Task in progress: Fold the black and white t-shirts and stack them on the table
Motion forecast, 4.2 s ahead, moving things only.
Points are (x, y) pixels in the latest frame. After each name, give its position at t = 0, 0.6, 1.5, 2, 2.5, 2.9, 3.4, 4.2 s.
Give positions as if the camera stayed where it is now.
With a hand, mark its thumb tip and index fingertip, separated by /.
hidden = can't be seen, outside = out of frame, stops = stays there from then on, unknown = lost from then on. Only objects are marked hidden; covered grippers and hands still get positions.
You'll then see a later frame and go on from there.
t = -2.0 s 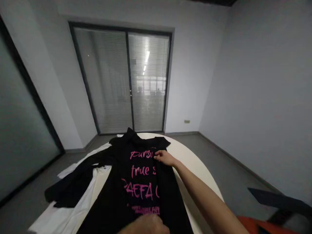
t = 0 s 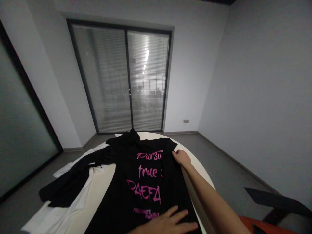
left hand: outside/(199, 231) (169, 212)/(176, 205) (166, 198)/(170, 190) (163, 193)/(166, 187) (166, 201)/(167, 182) (134, 159)/(132, 153) (118, 166)/(114, 160) (115, 178)/(117, 167)
right hand: (173, 152)/(175, 156) (169, 138)/(169, 140) (172, 140)/(171, 138) (167, 135)/(168, 133) (170, 141)/(173, 139) (161, 146)/(161, 144) (151, 157)/(153, 152) (175, 156)/(177, 157)

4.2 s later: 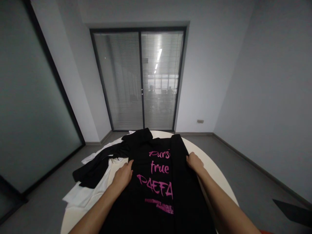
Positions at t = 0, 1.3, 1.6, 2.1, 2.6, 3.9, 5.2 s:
black t-shirt with pink lettering: (156, 181) (167, 187) (166, 185) (164, 182) (164, 180) (164, 178) (164, 176)
left hand: (130, 170)/(132, 160) (193, 231)/(200, 218) (139, 152)/(139, 148) (134, 148)/(126, 144) (132, 146)/(131, 144) (131, 152)/(128, 146) (126, 141)/(125, 139)
right hand: (187, 156)/(190, 157) (189, 155)/(190, 151) (175, 152)/(174, 149) (162, 155)/(159, 149) (162, 157)/(156, 148) (157, 139)/(159, 138) (160, 139)/(159, 134)

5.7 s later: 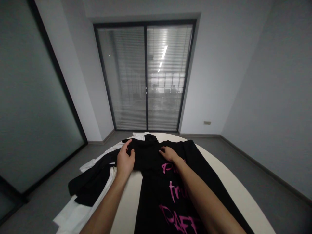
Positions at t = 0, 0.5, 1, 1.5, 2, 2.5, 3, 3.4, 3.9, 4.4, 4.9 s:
black t-shirt with pink lettering: (174, 194) (176, 198) (174, 198) (172, 197) (172, 196) (175, 198) (176, 201) (177, 204) (179, 206) (191, 209) (193, 211)
left hand: (134, 150)/(133, 139) (154, 174)/(161, 165) (143, 173)/(143, 166) (145, 173)/(148, 167) (139, 172)/(145, 167) (143, 171)/(146, 167) (145, 172)/(143, 163) (145, 174)/(140, 166) (151, 174)/(149, 162) (178, 179)/(180, 170) (178, 206)/(190, 209)
right hand: (159, 150)/(160, 148) (155, 150)/(157, 151) (160, 141)/(159, 140) (154, 143)/(159, 143) (154, 138)/(156, 136) (165, 155)/(165, 154) (162, 169)/(163, 161) (164, 180)/(163, 166) (164, 187)/(159, 175) (179, 162)/(172, 159) (176, 170)/(173, 164)

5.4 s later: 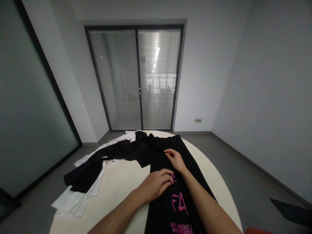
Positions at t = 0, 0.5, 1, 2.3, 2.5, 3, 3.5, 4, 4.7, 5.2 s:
black t-shirt with pink lettering: (175, 190) (178, 189) (177, 187) (172, 173) (172, 174) (173, 176) (176, 182) (177, 182) (177, 179) (175, 176)
left hand: (170, 185)/(174, 186) (176, 203)/(183, 201) (164, 181)/(168, 173) (161, 182)/(163, 170) (162, 182)/(163, 168) (162, 181)/(164, 168) (160, 174)/(160, 165) (156, 169)/(153, 162) (144, 167)/(138, 168) (158, 187)/(161, 176)
right hand: (167, 154)/(164, 152) (170, 154)/(168, 151) (170, 155)/(167, 153) (155, 136)/(156, 135) (159, 135)/(161, 135) (164, 139)/(164, 135) (163, 151)/(165, 145) (167, 148)/(167, 144) (168, 146)/(167, 142) (162, 148)/(164, 143)

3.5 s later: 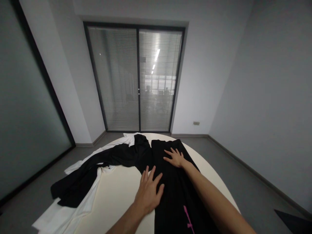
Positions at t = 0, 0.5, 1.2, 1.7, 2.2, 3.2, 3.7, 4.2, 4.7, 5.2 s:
black t-shirt with pink lettering: (179, 192) (179, 191) (178, 187) (178, 186) (174, 178) (175, 190) (177, 193) stops
left hand: (162, 184)/(162, 173) (157, 179)/(153, 170) (144, 176)/(138, 177) (160, 200)/(163, 187) (155, 187)/(155, 171) (148, 214)/(154, 188) outside/(159, 232) outside/(171, 233) (151, 189)/(152, 184) (153, 177)/(150, 182)
right hand: (164, 157)/(166, 150) (168, 153)/(167, 149) (168, 151)/(168, 147) (162, 153)/(164, 148) unknown

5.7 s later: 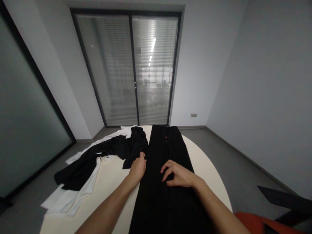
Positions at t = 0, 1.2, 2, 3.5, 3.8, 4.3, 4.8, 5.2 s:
black t-shirt with pink lettering: (170, 175) (167, 175) (168, 175) (167, 160) (168, 157) (167, 156) (165, 157) (157, 177)
left hand: (145, 161)/(145, 158) outside outside (150, 161)/(151, 154) (156, 148)/(155, 144) (149, 173)/(151, 159) (142, 173)/(147, 172) (134, 187)/(136, 188)
right hand: (167, 185)/(162, 182) (173, 173)/(169, 171) (171, 173)/(167, 167) (180, 155)/(177, 153) (184, 149)/(183, 151) (171, 173)/(171, 166) (164, 181)/(162, 181) (155, 215)/(153, 208)

